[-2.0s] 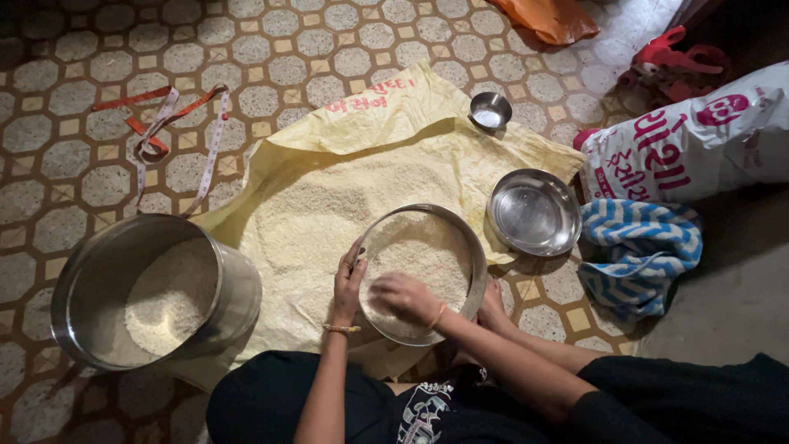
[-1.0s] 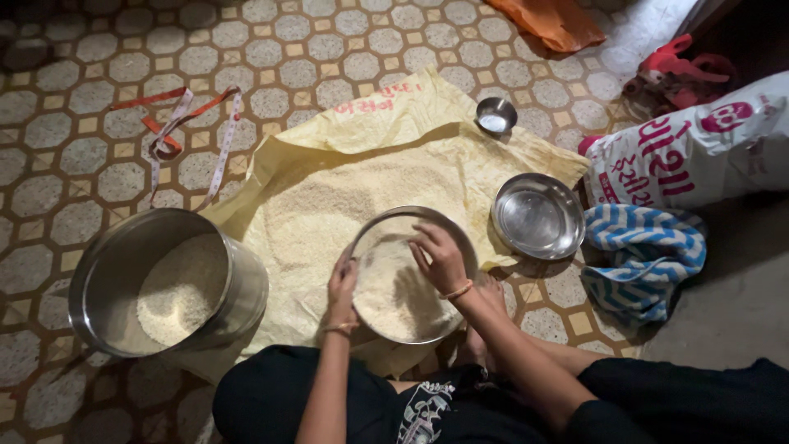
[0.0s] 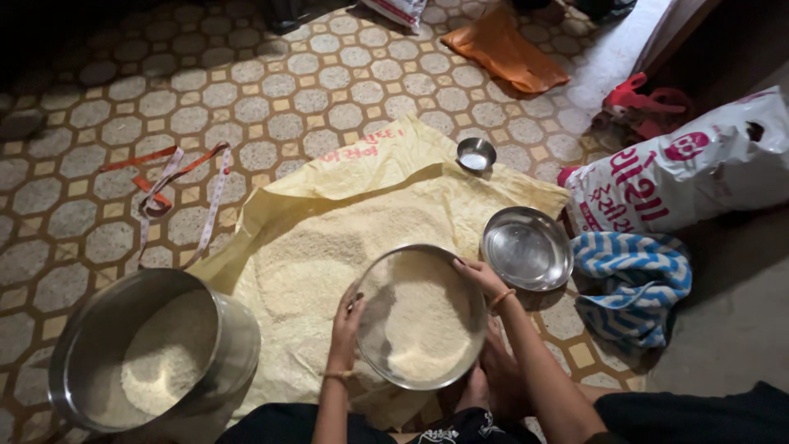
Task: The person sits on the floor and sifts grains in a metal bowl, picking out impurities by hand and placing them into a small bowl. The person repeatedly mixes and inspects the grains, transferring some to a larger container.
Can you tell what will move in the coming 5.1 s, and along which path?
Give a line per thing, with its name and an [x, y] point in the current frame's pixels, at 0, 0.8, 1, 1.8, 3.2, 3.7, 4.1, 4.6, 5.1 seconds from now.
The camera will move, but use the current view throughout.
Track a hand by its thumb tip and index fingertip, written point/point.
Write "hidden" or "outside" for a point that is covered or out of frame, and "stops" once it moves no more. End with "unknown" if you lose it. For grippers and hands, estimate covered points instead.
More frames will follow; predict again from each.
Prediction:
right hand: [455, 262]/[451, 266] [373, 309]/[374, 289] [373, 339]/[366, 334] [406, 284]/[403, 277] [437, 262]/[436, 256] [464, 245]/[465, 241] [386, 310]/[394, 290] [400, 301]/[395, 300] [366, 314]/[381, 279]

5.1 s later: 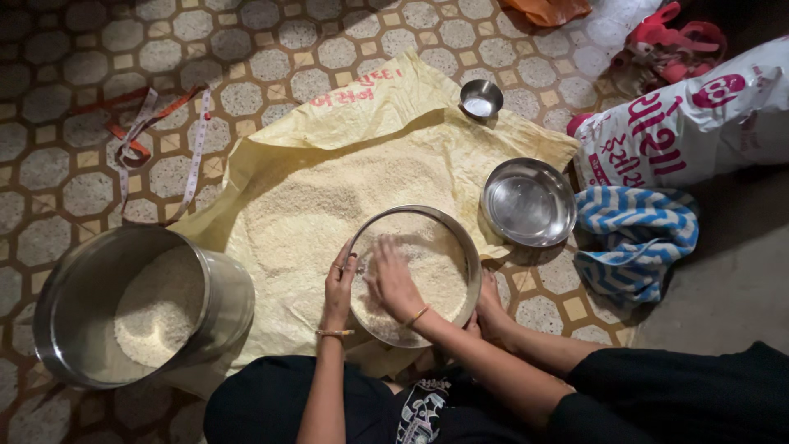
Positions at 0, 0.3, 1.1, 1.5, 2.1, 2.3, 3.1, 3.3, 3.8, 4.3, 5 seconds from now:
round metal sieve with grains: [413, 276] [414, 277] [410, 244] [409, 268] [411, 275] stops
left hand: [354, 260]/[351, 242] [354, 259]/[352, 242] [372, 264]/[344, 249] [351, 260]/[343, 242] stops
right hand: [364, 275]/[379, 239] [380, 271]/[398, 237] [463, 215]/[467, 205] [443, 217]/[440, 203] [371, 284]/[368, 247] [365, 306]/[356, 299] [362, 306]/[350, 289] [379, 275]/[378, 254] [365, 302]/[369, 262] [375, 286]/[399, 246] [371, 297]/[382, 255]

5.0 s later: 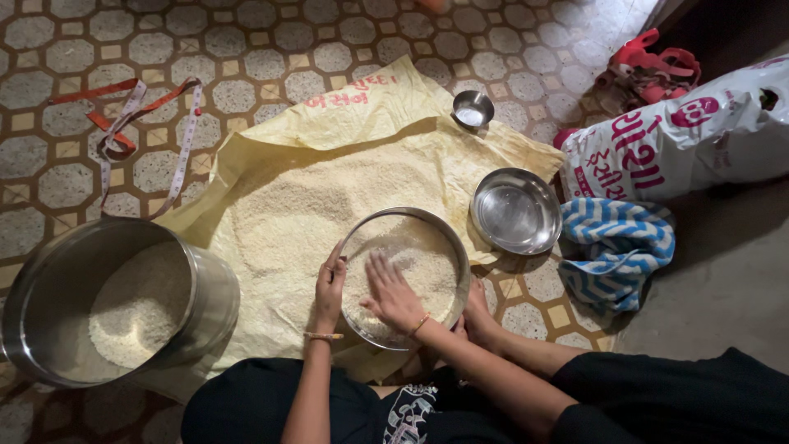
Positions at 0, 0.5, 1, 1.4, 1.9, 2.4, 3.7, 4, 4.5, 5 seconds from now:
round metal sieve with grains: [403, 279] [403, 280] [402, 278] [396, 296] [397, 284] [372, 256] [372, 278] [382, 290] stops
left hand: [341, 261]/[341, 243] [342, 263]/[341, 244] [336, 264]/[339, 247] [333, 275]/[334, 258] [334, 272]/[329, 257] [305, 265]/[298, 257] [311, 268]/[304, 254] [320, 270]/[318, 259] [318, 265]/[316, 255] [317, 262]/[315, 252]
right hand: [360, 300]/[371, 258] [375, 266]/[394, 243] [350, 314]/[343, 270] [364, 301]/[368, 264] [393, 262]/[391, 258] [433, 211]/[447, 196] [413, 235]/[412, 231] [413, 229]/[415, 223] [371, 281]/[377, 265] [355, 276]/[365, 240]

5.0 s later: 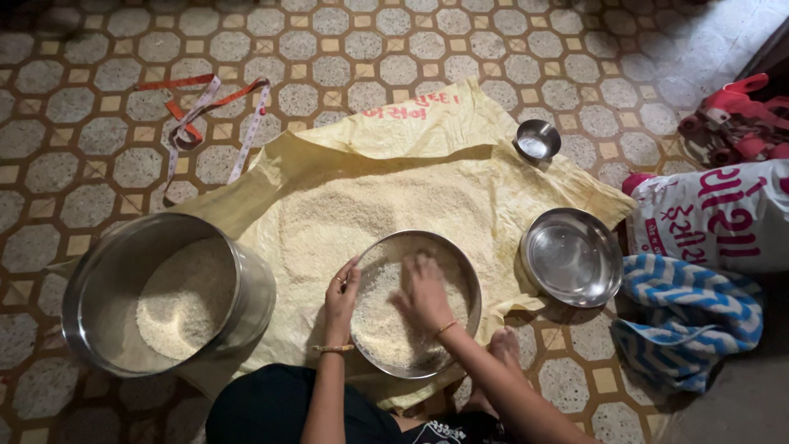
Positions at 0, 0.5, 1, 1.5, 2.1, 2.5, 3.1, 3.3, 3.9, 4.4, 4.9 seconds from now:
left hand: [356, 270]/[357, 259] [345, 267]/[356, 257] [343, 267]/[353, 259] [332, 267]/[347, 258] [330, 267]/[348, 259] [330, 267]/[348, 258] [331, 267]/[349, 258] [330, 268]/[349, 259] [345, 269]/[352, 261] [341, 270]/[350, 261] [336, 270]/[351, 260]
right hand: [392, 289]/[407, 254] [378, 279]/[396, 251] [399, 302]/[396, 295] [380, 324]/[378, 316] [423, 286]/[427, 285] [408, 276]/[405, 270] [421, 278]/[429, 275] [431, 285]/[432, 282] [535, 246]/[532, 239] [400, 292]/[426, 258] [392, 280]/[415, 245]

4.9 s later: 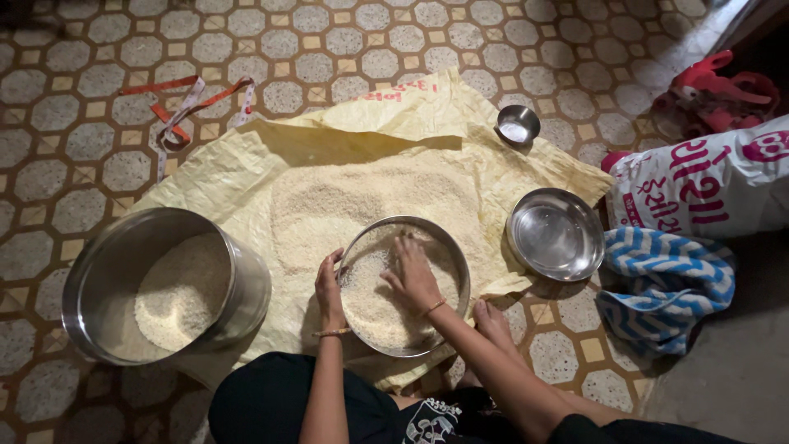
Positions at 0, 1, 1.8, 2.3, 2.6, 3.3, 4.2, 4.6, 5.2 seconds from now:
left hand: [325, 258]/[339, 248] [325, 258]/[338, 248] [344, 257]/[340, 248] [348, 258]/[345, 245] [349, 259]/[346, 246] [348, 258]/[344, 246] [330, 254]/[340, 243] [336, 254]/[344, 244] [351, 258]/[349, 243]
right hand: [381, 265]/[402, 230] [423, 344]/[399, 345] [433, 319]/[419, 319] [435, 276]/[430, 274] [434, 281]/[423, 278] [420, 319]/[415, 316] [375, 315]/[360, 305] [401, 278]/[400, 263] [368, 268]/[377, 239]

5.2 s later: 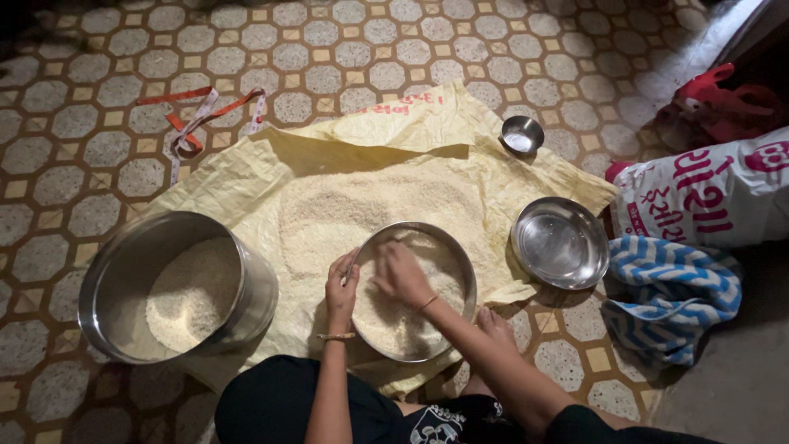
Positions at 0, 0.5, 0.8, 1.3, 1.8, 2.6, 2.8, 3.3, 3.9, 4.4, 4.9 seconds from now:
round metal sieve with grains: [412, 291] [408, 292] [407, 289] [412, 290] [408, 290] [410, 290] [408, 290] [410, 290] [411, 288] [418, 256] [425, 261]
left hand: [356, 267]/[354, 251] [350, 264]/[349, 251] [329, 263]/[343, 249] [336, 266]/[350, 250] [335, 265]/[347, 251] [336, 265]/[350, 252] [336, 265]/[350, 252] [338, 267]/[352, 253] [355, 264]/[353, 251] [368, 277]/[351, 250] [376, 276]/[361, 259]
right hand: [373, 276]/[382, 247] [410, 282]/[406, 275] [393, 318]/[392, 301] [379, 306]/[379, 270] [392, 273]/[406, 247] [386, 297]/[386, 268] [378, 319]/[367, 296] [381, 306]/[379, 273] [393, 283]/[392, 260] [470, 226]/[461, 230] [495, 225]/[464, 243]

